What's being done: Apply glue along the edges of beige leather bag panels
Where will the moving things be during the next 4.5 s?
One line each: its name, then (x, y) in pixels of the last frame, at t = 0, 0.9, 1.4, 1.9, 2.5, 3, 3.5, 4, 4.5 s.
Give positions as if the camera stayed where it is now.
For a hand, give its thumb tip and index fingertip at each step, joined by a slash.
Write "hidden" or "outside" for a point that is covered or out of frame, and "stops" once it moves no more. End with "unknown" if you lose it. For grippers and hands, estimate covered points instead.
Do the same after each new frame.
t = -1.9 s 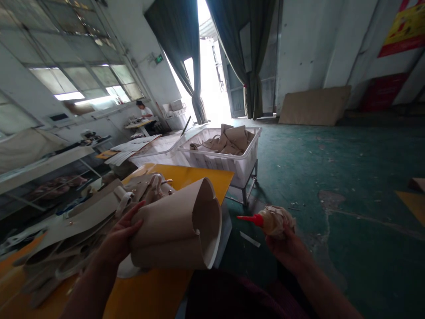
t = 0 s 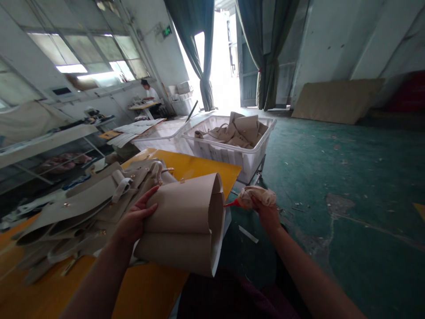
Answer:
beige leather bag: (183, 225) (181, 231) (183, 233) (182, 234) (182, 236) (183, 238) (182, 242) (181, 245) (186, 202)
wrapped glue bottle with red nozzle: (254, 198) (255, 195) (254, 204) (256, 213) (258, 223) (260, 252) (260, 251) (264, 278) hidden
left hand: (161, 204)/(159, 187) (158, 211)/(156, 194) (159, 214)/(157, 195) (159, 217)/(157, 198) (158, 223)/(157, 203) (157, 227)/(155, 203) (153, 240)/(157, 220) (158, 226)/(165, 213) (167, 174)/(169, 167)

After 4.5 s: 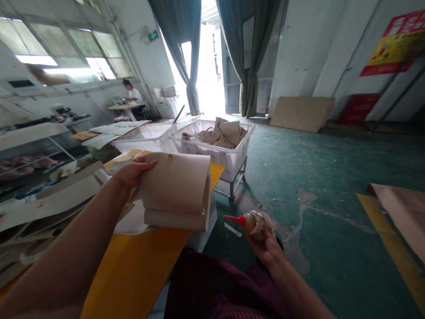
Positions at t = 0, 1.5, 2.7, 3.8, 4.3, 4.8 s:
beige leather bag: (176, 191) (180, 209) stops
wrapped glue bottle with red nozzle: hidden (240, 205) (242, 218) (243, 219) (242, 217) (245, 228)
left hand: (160, 165)/(161, 160) (163, 215)/(163, 210) (163, 217)/(165, 211) (166, 215)/(167, 208) stops

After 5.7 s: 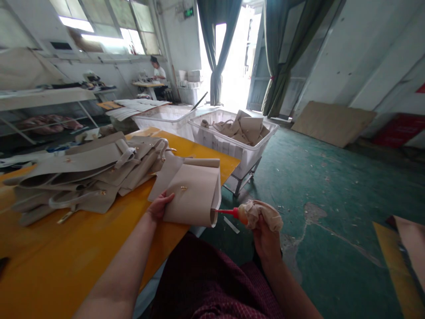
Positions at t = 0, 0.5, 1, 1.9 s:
wrapped glue bottle with red nozzle: (257, 215) (254, 217) (254, 198) (249, 192)
right hand: (258, 213)/(259, 210) (253, 214)/(256, 212) (254, 195)/(255, 196) (249, 189)/(251, 190)

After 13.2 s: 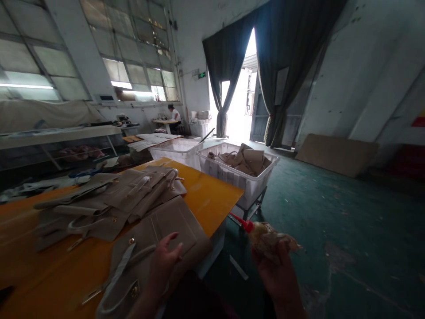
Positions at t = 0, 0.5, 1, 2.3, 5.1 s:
beige leather bag: (159, 248) (159, 248) (159, 248) (169, 243) (191, 233)
wrapped glue bottle with red nozzle: (269, 239) (262, 236) (248, 240) (278, 243) (247, 200)
left hand: (184, 243)/(180, 236) (213, 258)/(209, 244) (250, 244)/(243, 230) (149, 220)/(164, 205) (183, 214)/(191, 213)
right hand: (278, 238)/(271, 232) (268, 241)/(264, 229) (259, 242)/(244, 239) (286, 236)/(275, 229) (244, 196)/(250, 194)

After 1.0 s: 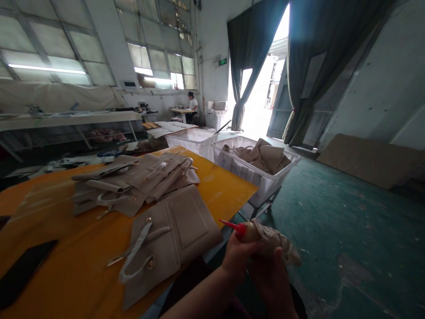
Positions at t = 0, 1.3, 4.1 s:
beige leather bag: (173, 237) (185, 228) (203, 221)
wrapped glue bottle with red nozzle: (264, 239) (296, 247) (262, 198)
left hand: (268, 245)/(260, 229) (166, 204)/(180, 192) (196, 202)/(203, 202)
right hand: (276, 244)/(258, 237) (306, 242)/(292, 232) (260, 194)/(266, 192)

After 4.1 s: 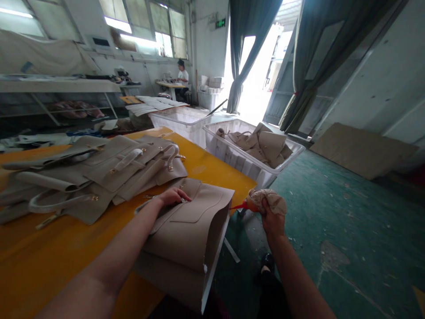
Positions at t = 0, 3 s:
wrapped glue bottle with red nozzle: (264, 202) (260, 292)
right hand: (263, 197)/(269, 193) (259, 285)/(258, 276)

